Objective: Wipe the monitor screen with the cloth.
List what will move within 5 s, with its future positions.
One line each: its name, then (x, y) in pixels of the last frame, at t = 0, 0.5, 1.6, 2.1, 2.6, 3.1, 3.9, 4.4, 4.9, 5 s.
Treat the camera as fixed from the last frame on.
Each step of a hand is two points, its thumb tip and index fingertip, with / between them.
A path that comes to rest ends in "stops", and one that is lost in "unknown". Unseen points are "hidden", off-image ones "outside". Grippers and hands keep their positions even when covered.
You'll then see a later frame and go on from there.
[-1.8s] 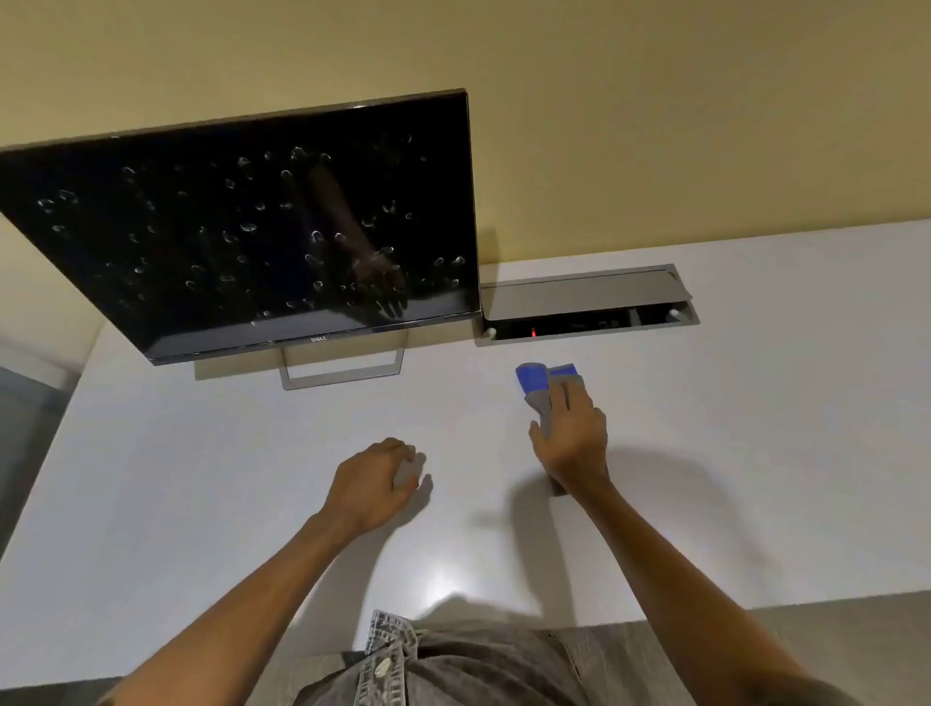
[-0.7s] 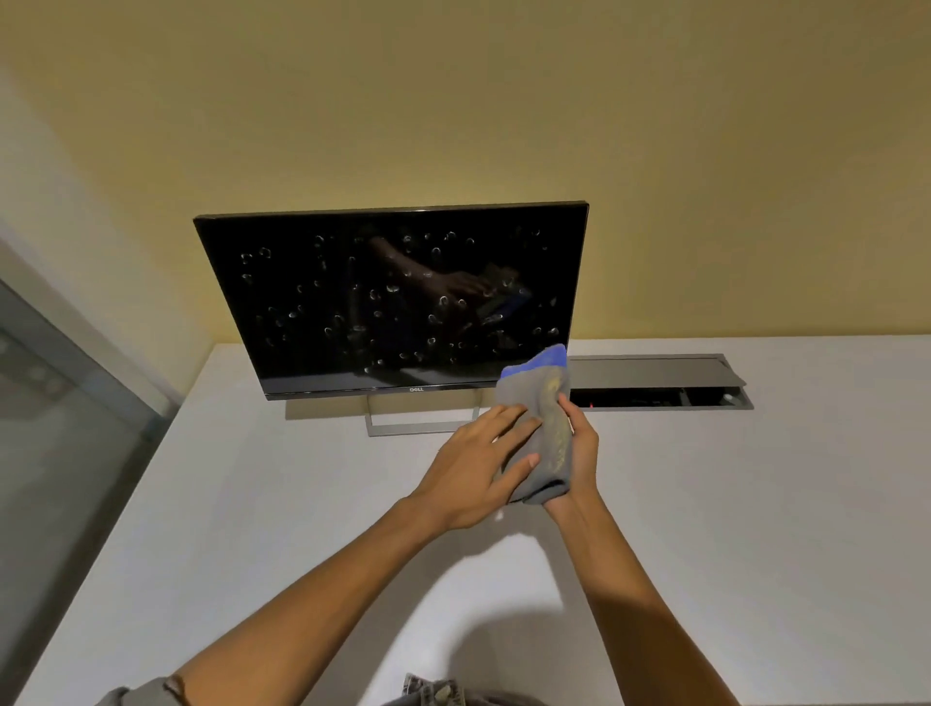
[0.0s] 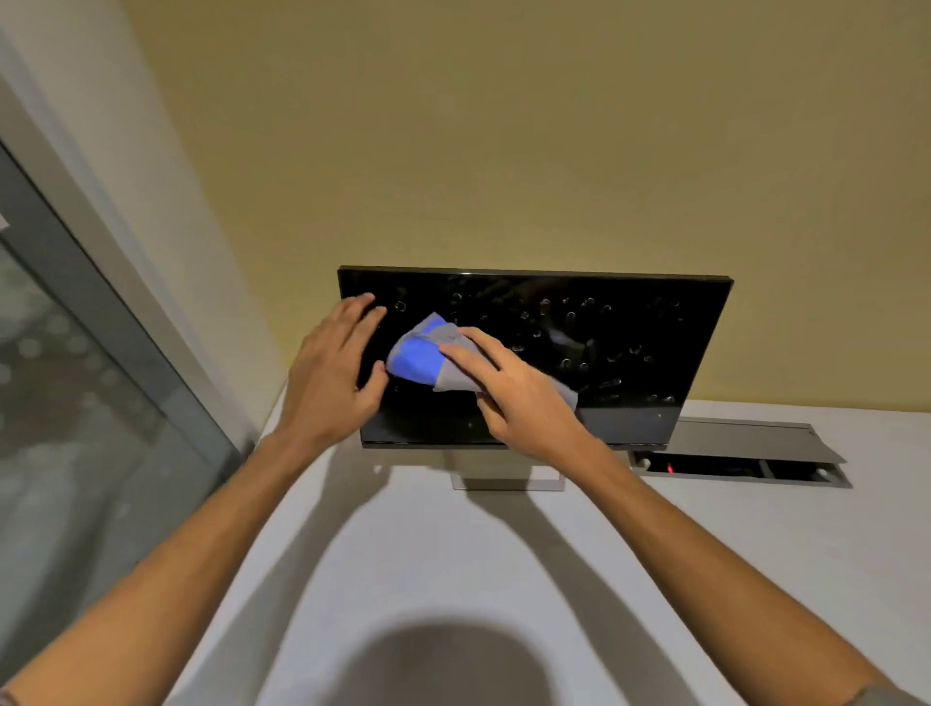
gray and blue cloth: (468, 364) (413, 306) (485, 327) (513, 414) (579, 356) (612, 369) (649, 433) (700, 329) (659, 465) (662, 453)
left hand: (376, 362)/(375, 310) (317, 331)/(349, 265) (381, 340)/(403, 266) (421, 346)/(444, 269) (490, 343)/(510, 264) (515, 352)/(537, 274) (540, 356)/(566, 276) (554, 354)/(581, 277) stops
right hand: (486, 394)/(452, 341) (412, 335)/(368, 298) (492, 355)/(446, 314) (532, 416)/(483, 401) (586, 379)/(543, 345) (633, 384)/(583, 350) (661, 441)/(618, 409) (700, 354)/(690, 310) (666, 499)/(650, 444) (667, 478)/(659, 436)

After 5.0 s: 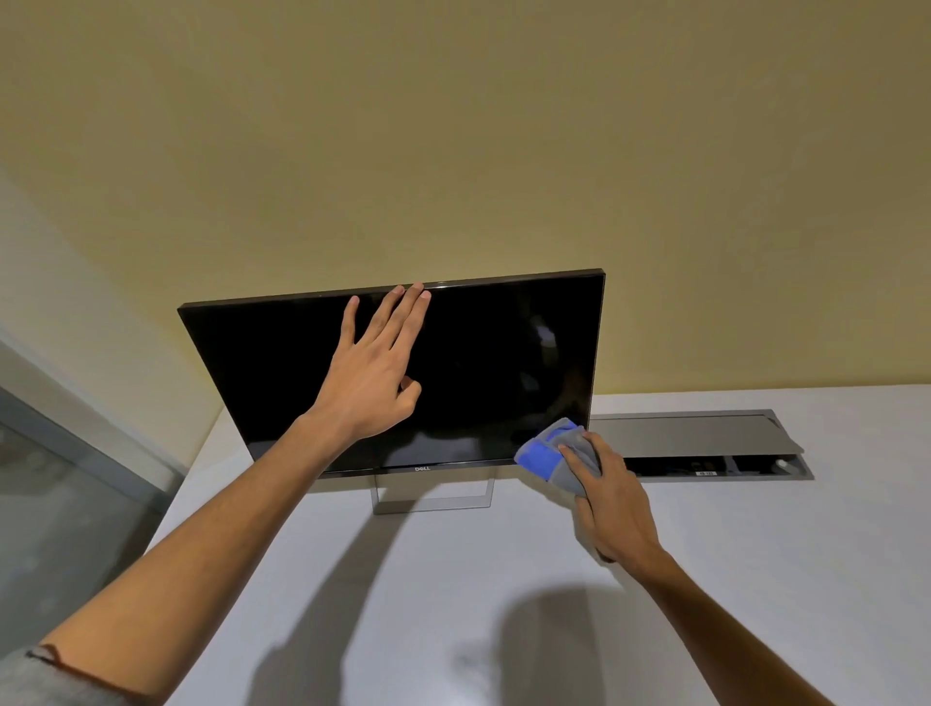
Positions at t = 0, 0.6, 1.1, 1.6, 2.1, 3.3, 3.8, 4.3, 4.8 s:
gray and blue cloth: (570, 466) (577, 330) (388, 350) (226, 359) (288, 357) (620, 337) (619, 342) (588, 417) (587, 510)
left hand: (411, 378)/(421, 293) (344, 379)/(340, 292) (241, 383)/(226, 301) (168, 400)/(154, 320) (209, 384)/(194, 302) (392, 352)/(379, 268) (441, 351)/(449, 267) (443, 362)/(461, 278) (443, 364)/(459, 281)
right hand: (575, 494)/(566, 447) (572, 304)/(572, 254) (352, 319)/(352, 268) (192, 342)/(173, 287) (258, 337)/(251, 286) (609, 306)/(601, 261) (630, 301)/(628, 258) (595, 374)/(605, 346) (585, 467)/(595, 443)

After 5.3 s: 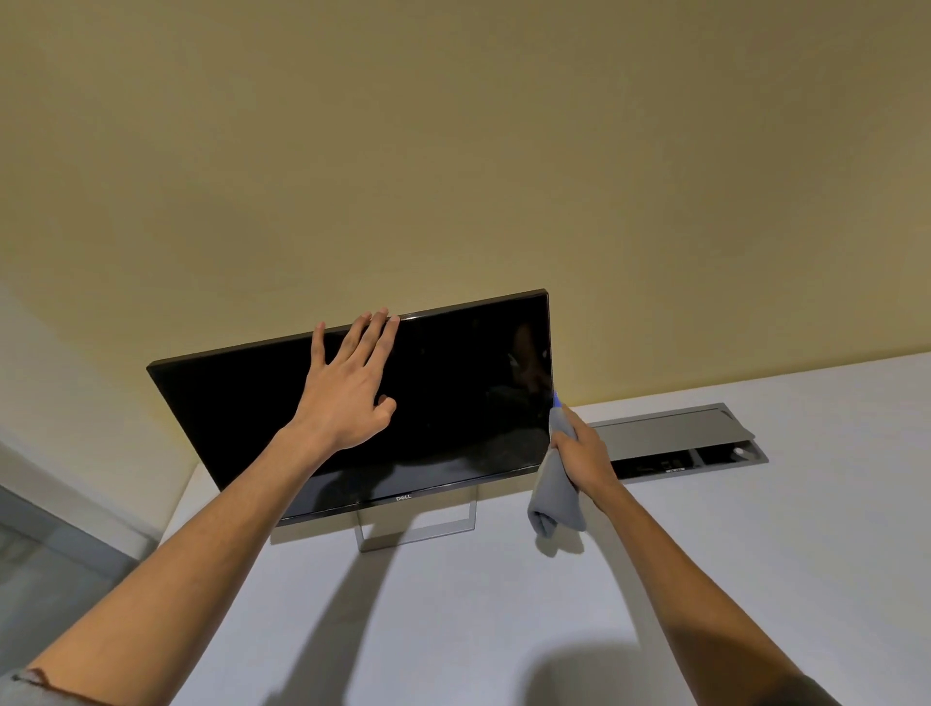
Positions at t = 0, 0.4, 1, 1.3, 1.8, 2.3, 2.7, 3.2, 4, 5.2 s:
gray and blue cloth: (557, 470) (546, 364) (549, 482) (563, 529) (507, 512) (347, 521) (181, 476) (118, 432) (206, 527) (141, 435)
left hand: (389, 391)/(388, 310) (383, 389)/(373, 308) (392, 391)/(374, 312) (391, 394)/(373, 315) (463, 481)/(460, 468) (344, 476)/(351, 483) (162, 430)/(168, 435) (104, 405)/(109, 399) (202, 498)/(206, 481) (132, 400)/(155, 394)
right hand: (553, 424)/(562, 403) (549, 325)/(556, 285) (547, 443)/(559, 411) (552, 485)/(556, 464) (494, 476)/(475, 488) (366, 481)/(343, 500) (269, 402)/(289, 342) (248, 394)/(265, 326) (232, 403)/(267, 329) (231, 405)/(267, 329)

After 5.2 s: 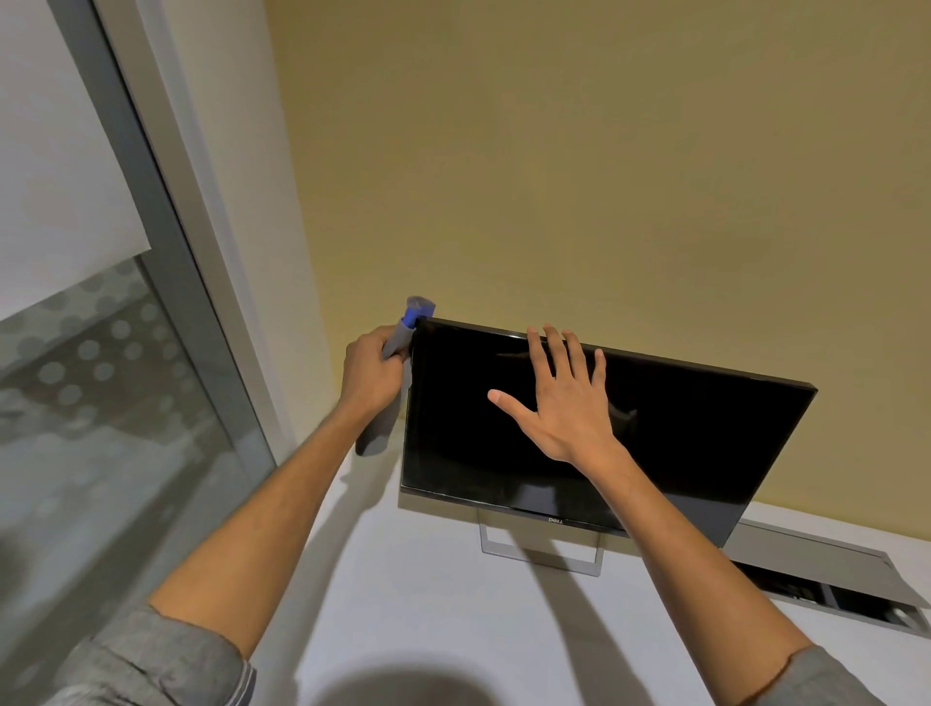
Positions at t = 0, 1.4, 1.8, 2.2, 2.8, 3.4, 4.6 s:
gray and blue cloth: (390, 378) (381, 532) (402, 525) (503, 548) (489, 557) (442, 490) (748, 614)
left hand: (394, 345)/(412, 346) (379, 499)/(386, 502) (389, 495)/(393, 491) (481, 517)/(482, 498) (476, 523)/(476, 540) (419, 580)/(397, 572) (499, 596)/(482, 548)
right hand: (496, 386)/(536, 326) (499, 385)/(537, 326) (452, 508)/(465, 444) (501, 563)/(498, 551) (467, 580)/(495, 499) (456, 513)/(417, 472) (730, 617)/(740, 579)

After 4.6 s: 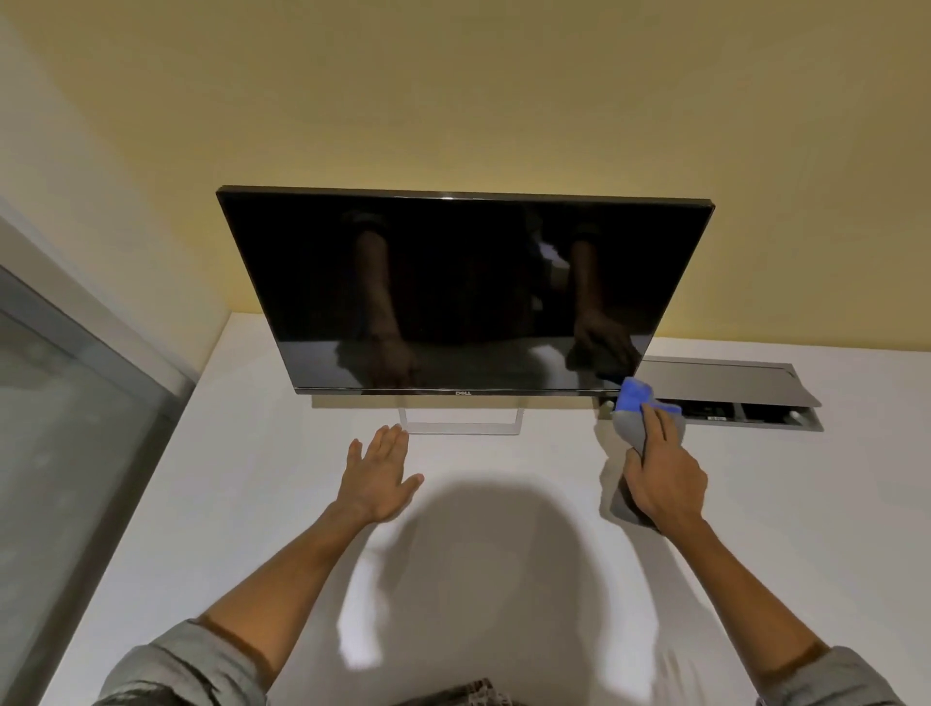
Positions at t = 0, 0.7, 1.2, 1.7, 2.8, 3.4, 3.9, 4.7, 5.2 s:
gray and blue cloth: (644, 444) (425, 442) (423, 443) (448, 465) (541, 452) (478, 459) (420, 460) (554, 483) (651, 525)
left hand: (416, 471)/(398, 430) (394, 490)/(367, 433) (395, 491)/(368, 433) (393, 491)/(365, 434) (393, 492)/(367, 434) (393, 492)/(366, 433) (397, 491)/(368, 434) (394, 487)/(371, 434) (497, 530)/(495, 477)
right hand: (628, 450)/(641, 414) (402, 432)/(416, 417) (401, 431)/(406, 398) (436, 464)/(436, 421) (516, 440)/(524, 413) (451, 447)/(456, 413) (409, 464)/(404, 412) (535, 483)/(545, 439) (622, 517)/(661, 482)

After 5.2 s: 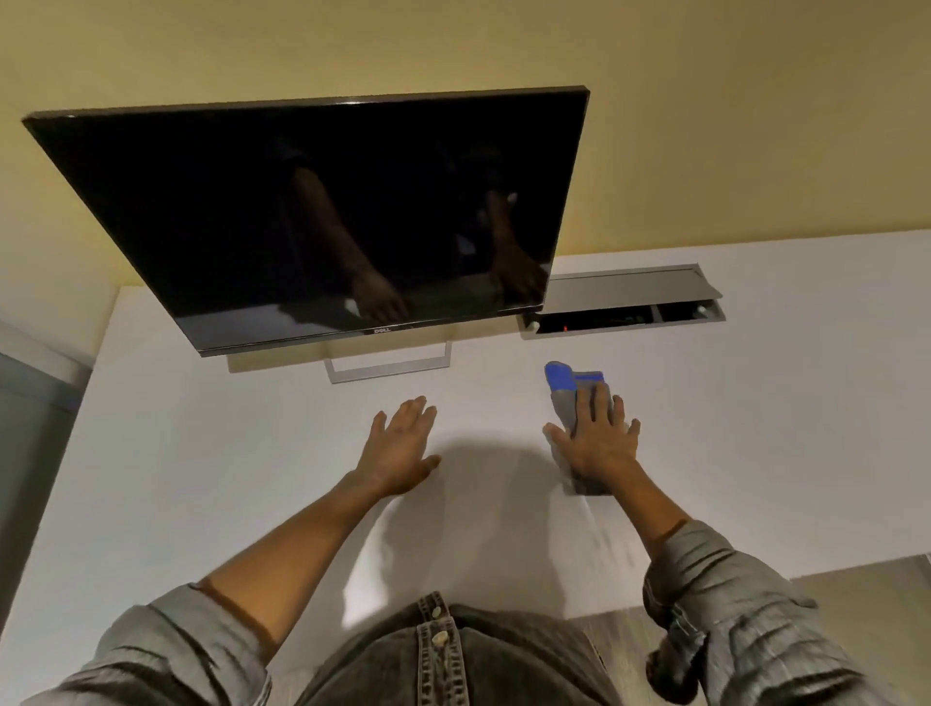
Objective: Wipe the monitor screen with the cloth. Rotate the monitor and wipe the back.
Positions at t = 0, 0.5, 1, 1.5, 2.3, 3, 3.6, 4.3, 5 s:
black Dell monitor: (346, 226) (346, 226) (346, 226) (362, 230) (379, 265) (362, 326) (360, 363) (373, 351) (342, 389)
left hand: (437, 456)/(431, 408) (474, 442)/(460, 393) (523, 247)/(521, 166) (468, 171)/(446, 76) (411, 219)/(441, 123) (351, 309)/(408, 201) (358, 410)/(376, 284) (579, 549)/(507, 491) (538, 553)/(413, 511)
right hand: (552, 423)/(586, 386) (539, 447)/(570, 408) (563, 260)/(607, 223) (528, 207)/(574, 175) (514, 319)/(575, 266) (425, 510)/(534, 432) (485, 553)/(503, 475) (545, 394)/(437, 352) (467, 450)/(361, 393)

